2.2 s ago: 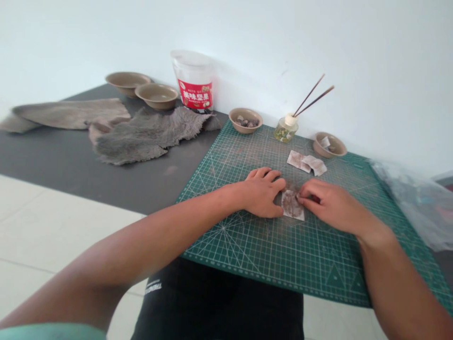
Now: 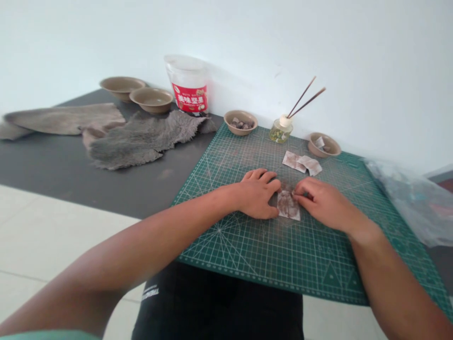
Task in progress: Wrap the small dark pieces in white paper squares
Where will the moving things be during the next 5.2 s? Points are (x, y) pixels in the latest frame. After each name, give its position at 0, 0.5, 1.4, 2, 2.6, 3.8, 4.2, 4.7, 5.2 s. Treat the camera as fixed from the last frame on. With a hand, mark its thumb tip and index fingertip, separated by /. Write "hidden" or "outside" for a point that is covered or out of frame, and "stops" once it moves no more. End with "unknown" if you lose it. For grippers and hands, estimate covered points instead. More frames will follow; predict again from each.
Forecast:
small dark brown block: (294, 195) (286, 207) (290, 212) (295, 198) (292, 196) (286, 209) (283, 198) (297, 205) (288, 213)
right hand: (294, 203)/(295, 205) (292, 207)/(293, 211) (290, 211)/(291, 215) (294, 206)/(296, 208) (295, 206)/(296, 209) (293, 207)/(293, 211) (292, 203)/(292, 206) (295, 209)/(297, 213) (293, 213)/(295, 216)

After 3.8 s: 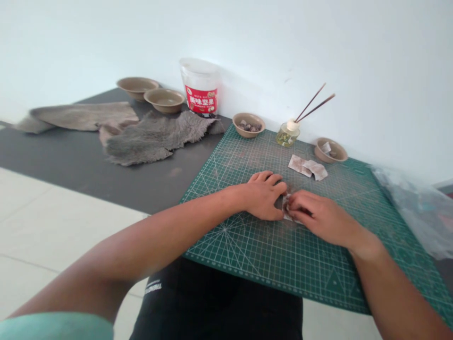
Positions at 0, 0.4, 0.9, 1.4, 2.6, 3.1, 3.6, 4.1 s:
small dark brown block: (289, 209) (286, 198) (300, 205) (290, 213) (312, 186) (317, 194) (312, 196) (317, 195)
left hand: (284, 216)/(283, 194) (283, 216)/(283, 194) (283, 215)/(283, 193) (283, 215)/(283, 195) (312, 195)/(315, 180) (320, 207)/(321, 194) (314, 207)/(312, 197) (323, 205)/(309, 202)
right hand: (296, 208)/(296, 211) (295, 204)/(294, 206) (298, 210)/(300, 214) (296, 214)/(298, 216) (319, 187)/(317, 179) (325, 194)/(317, 184) (321, 195)/(315, 186) (317, 200)/(315, 190)

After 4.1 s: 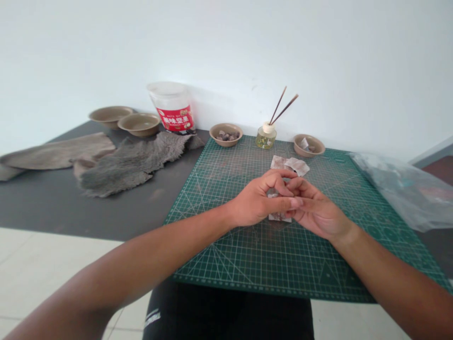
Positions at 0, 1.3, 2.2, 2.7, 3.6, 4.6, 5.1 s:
small dark brown block: (292, 195) (293, 194) (289, 199) (290, 201) (286, 166) (317, 140) (299, 148)
left hand: (297, 204)/(286, 204) (298, 203)/(289, 202) (299, 211)/(296, 199) (292, 196)/(289, 203) (274, 214)/(275, 193) (275, 190)/(275, 184) (275, 180)/(277, 154)
right hand: (292, 200)/(290, 190) (294, 199)/(290, 189) (296, 198)/(289, 183) (294, 200)/(288, 189) (287, 169)/(287, 167) (319, 138)/(323, 138) (306, 151)/(302, 145)

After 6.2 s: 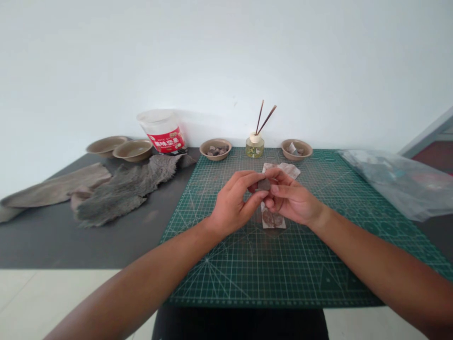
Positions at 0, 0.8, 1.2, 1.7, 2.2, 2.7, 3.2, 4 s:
small dark brown block: (263, 186) (266, 188) (266, 188) (266, 185) (269, 212) (266, 206) (269, 211) (274, 204)
left hand: (265, 194)/(265, 179) (266, 196)/(267, 180) (263, 197)/(267, 181) (260, 193)/(264, 180) (268, 228)/(269, 211) (266, 220)/(265, 201) (262, 217)/(264, 200) (263, 218)/(264, 202)
right hand: (272, 190)/(266, 179) (273, 188)/(268, 180) (271, 189)/(267, 181) (272, 186)/(269, 180) (271, 219)/(275, 216) (270, 211)/(267, 212) (272, 213)/(273, 217) (274, 211)/(276, 216)

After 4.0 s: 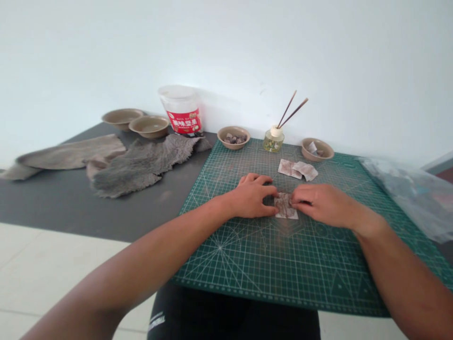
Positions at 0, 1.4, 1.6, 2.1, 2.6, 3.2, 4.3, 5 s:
small dark brown block: (292, 201) (284, 206) (290, 201) (284, 199) (292, 207) (287, 199) (291, 212) (281, 210)

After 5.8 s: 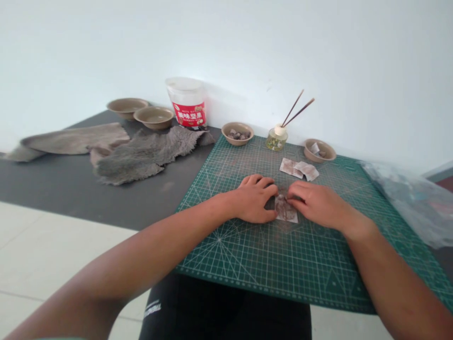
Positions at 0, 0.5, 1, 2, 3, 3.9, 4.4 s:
small dark brown block: (288, 197) (281, 206) (289, 207) (292, 209) (287, 215) (294, 203) (278, 202)

